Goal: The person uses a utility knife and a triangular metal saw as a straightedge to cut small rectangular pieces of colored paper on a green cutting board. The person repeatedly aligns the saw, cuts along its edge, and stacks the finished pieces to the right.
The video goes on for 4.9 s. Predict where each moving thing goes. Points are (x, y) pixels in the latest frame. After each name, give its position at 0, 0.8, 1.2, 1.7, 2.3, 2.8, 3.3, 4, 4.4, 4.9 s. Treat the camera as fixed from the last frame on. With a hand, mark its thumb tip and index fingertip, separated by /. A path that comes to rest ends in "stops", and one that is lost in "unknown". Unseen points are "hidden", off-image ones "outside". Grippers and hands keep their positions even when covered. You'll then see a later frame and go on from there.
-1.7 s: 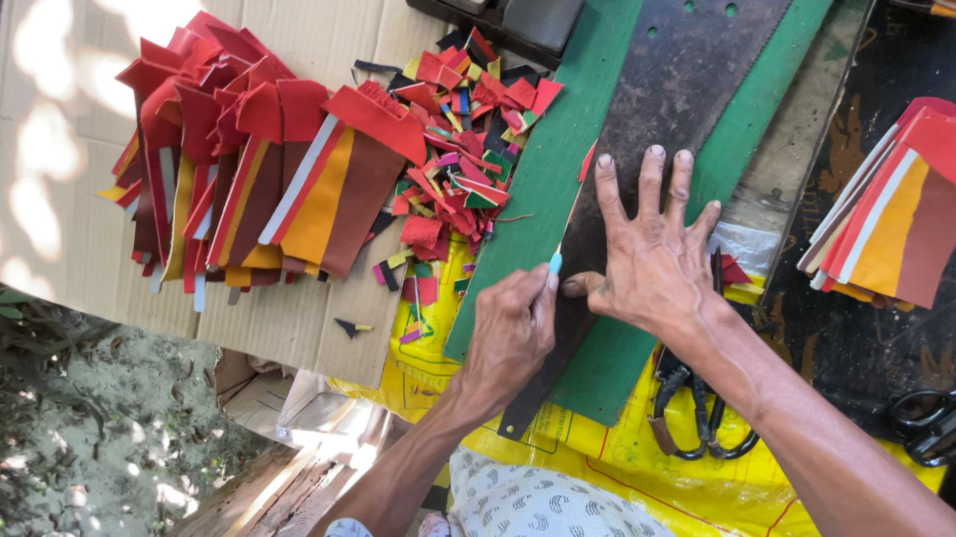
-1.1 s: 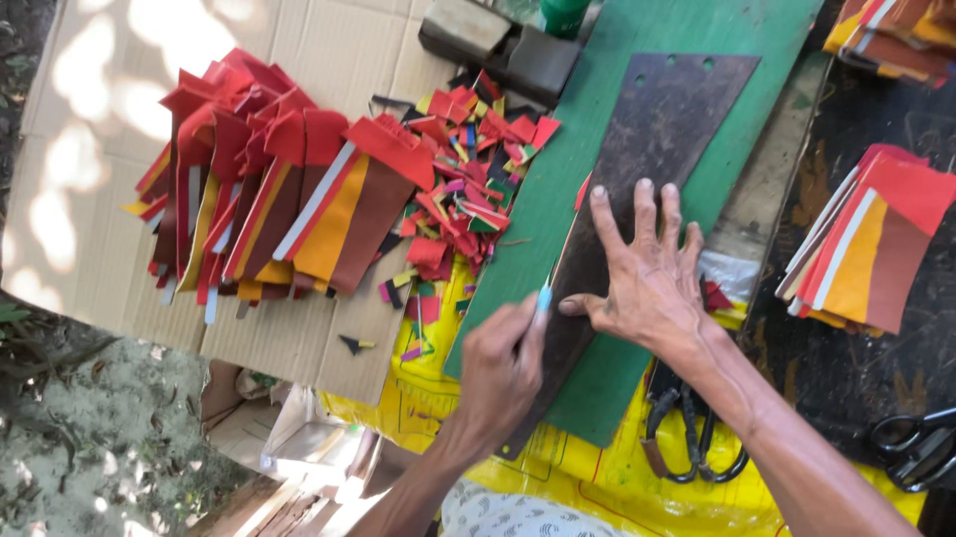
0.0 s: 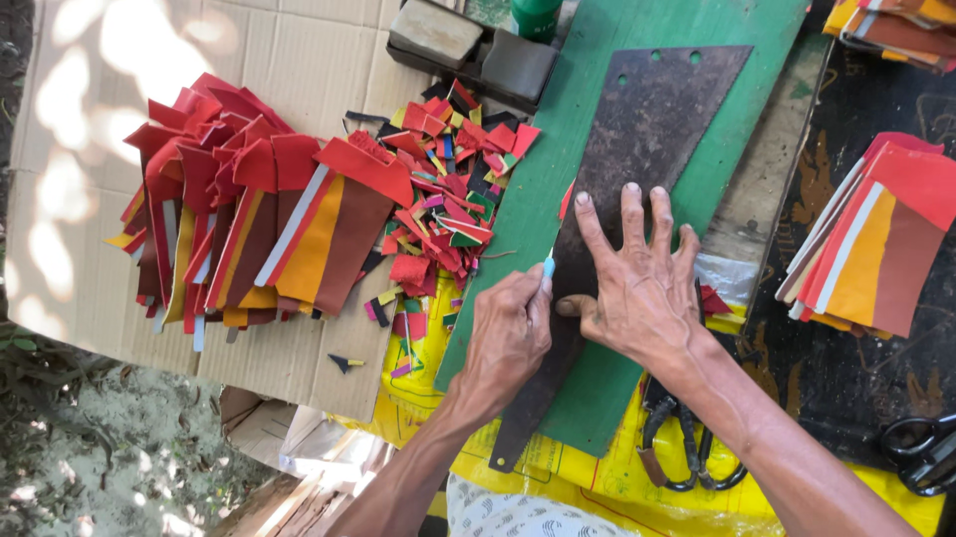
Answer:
light blue utility knife: (547, 273) (515, 375) (566, 210) (565, 214) (541, 306) (479, 298) (452, 110) (455, 117) (462, 97) (490, 104)
green bottle with red nozzle: (535, 15) (535, 15) (535, 15) (535, 15) (535, 15) (535, 15) (535, 15) outside (550, 36) (560, 29)
left hand: (546, 276)/(550, 267) (512, 387)/(513, 370) (565, 212)/(567, 210) (564, 218)/(567, 223) (534, 323)/(541, 313) (485, 319)/(485, 293) (446, 112)/(469, 144) (454, 136)/(449, 133) (467, 122)/(464, 129) (477, 120)/(473, 127)
right hand: (566, 311)/(586, 196) (558, 324)/(587, 199) (568, 315)/(585, 195) (573, 307)/(589, 190) (568, 307)/(592, 190) (562, 311)/(582, 193) (566, 308)/(580, 187) (507, 24)/outside (588, 25)/outside (586, 15)/outside

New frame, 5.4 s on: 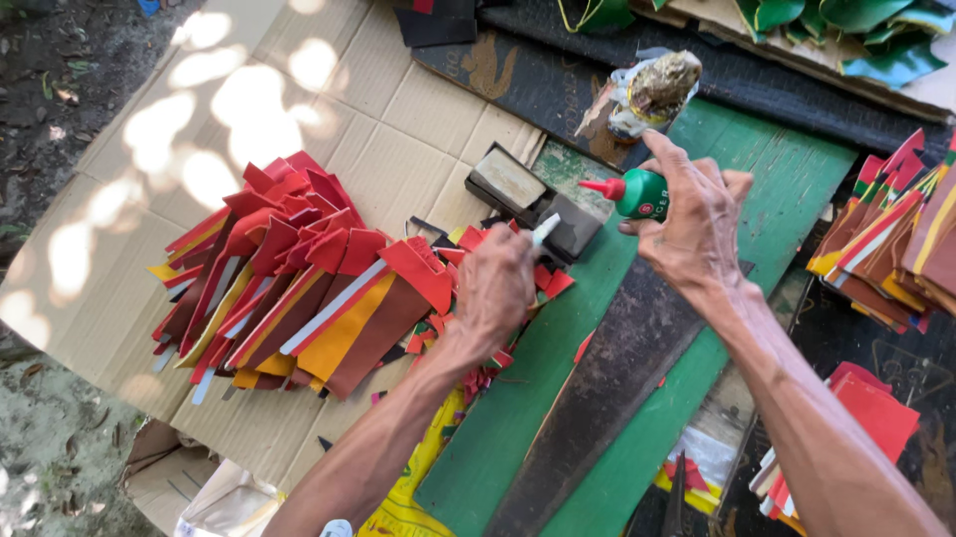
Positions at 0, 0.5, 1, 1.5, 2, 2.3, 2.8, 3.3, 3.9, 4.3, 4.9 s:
light blue utility knife: (541, 233) (562, 260) (549, 261) (543, 253) (546, 264) (534, 216) (542, 242) (457, 416) (418, 461) (442, 449) (573, 372)
green bottle with red nozzle: (639, 194) (614, 170) (609, 180) stops
left hand: (542, 259)/(534, 263) (542, 261)/(536, 264) (547, 262)/(545, 270) (539, 238)/(541, 274) (541, 240)/(541, 269) (531, 242)/(528, 244) (540, 243)/(541, 262) (459, 425)/(445, 432) (421, 477)/(426, 451) (439, 469)/(439, 441) (572, 386)/(575, 369)
right hand: (631, 225)/(648, 133) (592, 191)/(646, 112) (620, 224)/(681, 144) (655, 419)/(718, 371) (634, 457)/(690, 415) (630, 463)/(682, 420) (620, 472)/(665, 432) (622, 523)/(663, 482) (556, 460)/(613, 358) (561, 446)/(614, 350) (570, 442)/(612, 347)

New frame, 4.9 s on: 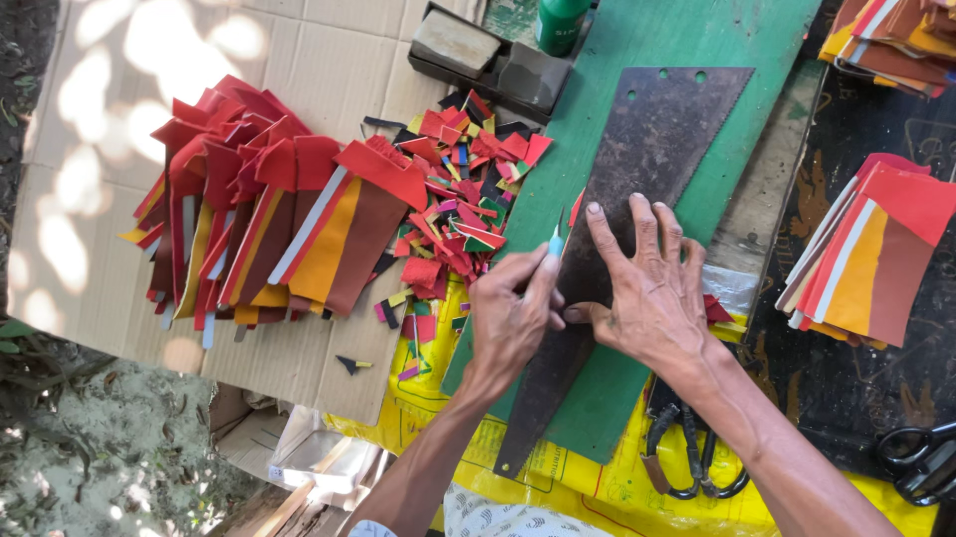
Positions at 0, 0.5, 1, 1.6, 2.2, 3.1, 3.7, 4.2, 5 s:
light blue utility knife: (556, 246) (573, 222) (575, 222) (573, 226) (557, 284) (528, 372) (570, 227) stops
left hand: (555, 259)/(559, 243) (575, 230)/(577, 222) (574, 230)/(572, 221) (574, 234)/(573, 235) (554, 292)/(556, 291) (525, 391)/(525, 380) (566, 237)/(567, 226) (569, 233)/(570, 233) (572, 237)/(569, 245)

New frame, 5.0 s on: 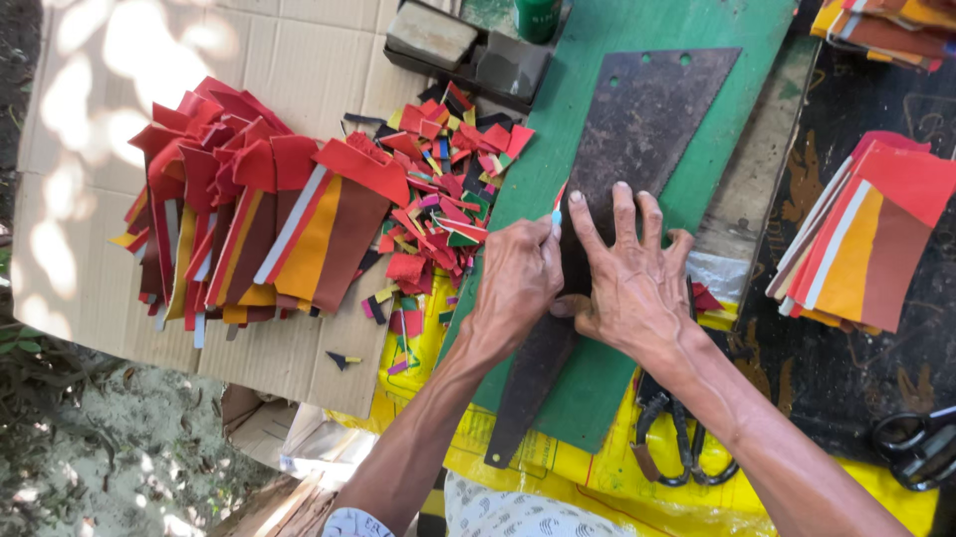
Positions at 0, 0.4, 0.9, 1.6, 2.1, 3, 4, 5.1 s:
light blue utility knife: (556, 221) (543, 259) (516, 347) (537, 278) (537, 276) (540, 271) (533, 292) (519, 346)
left hand: (557, 226)/(555, 233) (540, 274)/(539, 278) (512, 366)/(513, 360) (532, 288)/(533, 274) (535, 284)/(533, 272) (535, 282)/(536, 271) (529, 307)/(530, 294) (517, 357)/(518, 349)

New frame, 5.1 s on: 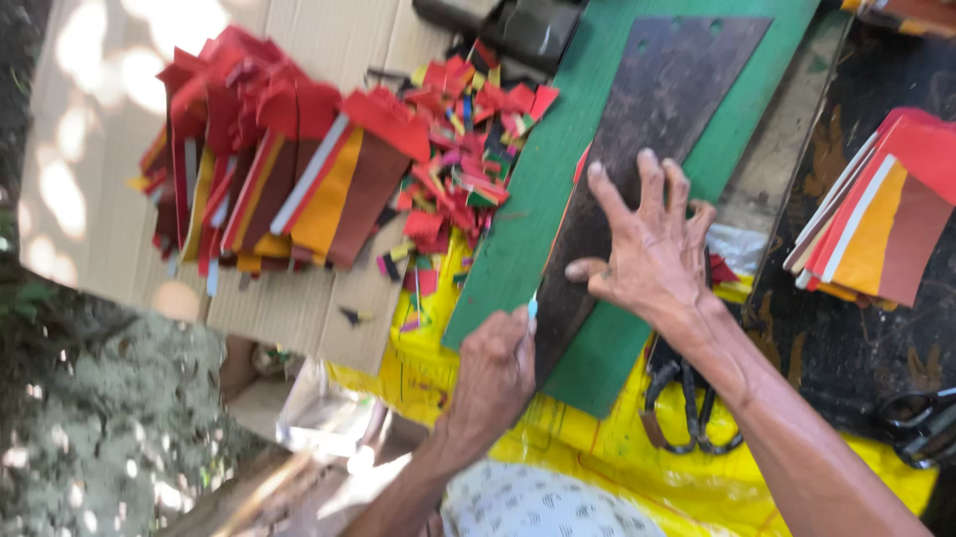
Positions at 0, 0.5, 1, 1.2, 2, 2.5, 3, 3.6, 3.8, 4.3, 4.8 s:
light blue utility knife: (532, 312) (480, 225) (573, 160) (526, 129) (478, 301) (455, 359) (255, 250) (267, 231) (276, 230) (259, 210) (268, 207)
triangular metal saw blade: (627, 179) (627, 179) (627, 179) (627, 179) (627, 179) (627, 179) (539, 66) (545, 51) (552, 43) (556, 18) (564, 25)
red, orange and brown striped piece: hidden hidden hidden hidden hidden hidden (580, 93) (504, 143) (509, 139) (482, 137) (499, 156)
thin offcut strip with red tip: (571, 197) (542, 208) (528, 192) stops
left hand: (529, 323)/(530, 316) (500, 231)/(477, 202) (575, 178)/(558, 175) (532, 147)/(520, 142) (494, 314)/(477, 321) (482, 381)/(479, 372) (291, 235)/(311, 221) (296, 219)/(318, 208) (302, 213)/(328, 206) (286, 191)/(310, 179) (293, 187)/(313, 174)
right hand: (571, 284)/(594, 174) (570, 282)/(597, 174) (568, 282)/(592, 172) (566, 281)/(591, 173) (569, 292)/(625, 218) (579, 261)/(628, 206) (584, 199)/(584, 164) (574, 125)/(610, 101) (539, 127)/(595, 90) (523, 129)/(564, 84) (527, 151)/(547, 75)

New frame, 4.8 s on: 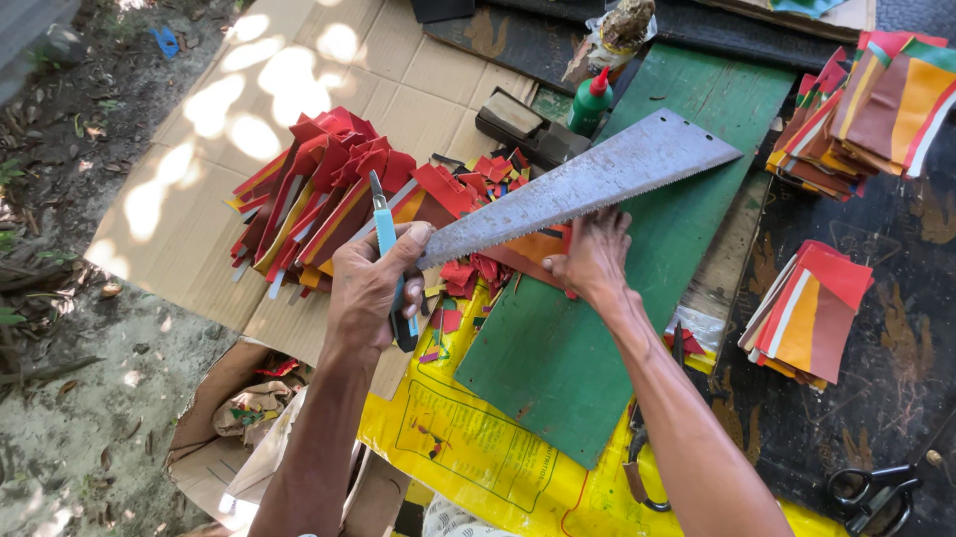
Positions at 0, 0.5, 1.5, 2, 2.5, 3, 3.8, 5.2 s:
light blue utility knife: (387, 243) (389, 244) (418, 255) (429, 269) (429, 271) (436, 274) (488, 420) (485, 433)
triangular metal saw blade: (586, 180) (583, 187) (601, 191) (606, 199) (604, 198) (610, 204) (627, 265) (614, 258)
red, orange and brown striped piece: (530, 257) (656, 320) (660, 318) (640, 325) (629, 317) (611, 297) (608, 343) (615, 300)
left hand: (418, 230)/(422, 228) (421, 238)/(428, 235) (445, 248)/(450, 245) (457, 268)/(463, 266) (457, 271)/(463, 269) (462, 274)/(468, 273) (516, 416)/(519, 424) (503, 422)/(505, 435)
right hand: (549, 258)/(571, 208) (678, 367)/(680, 346) (591, 376)/(616, 333) (612, 390)/(631, 363) (615, 391)/(622, 367) (604, 373)/(608, 349) (608, 369)/(613, 340) (611, 366)/(623, 341)

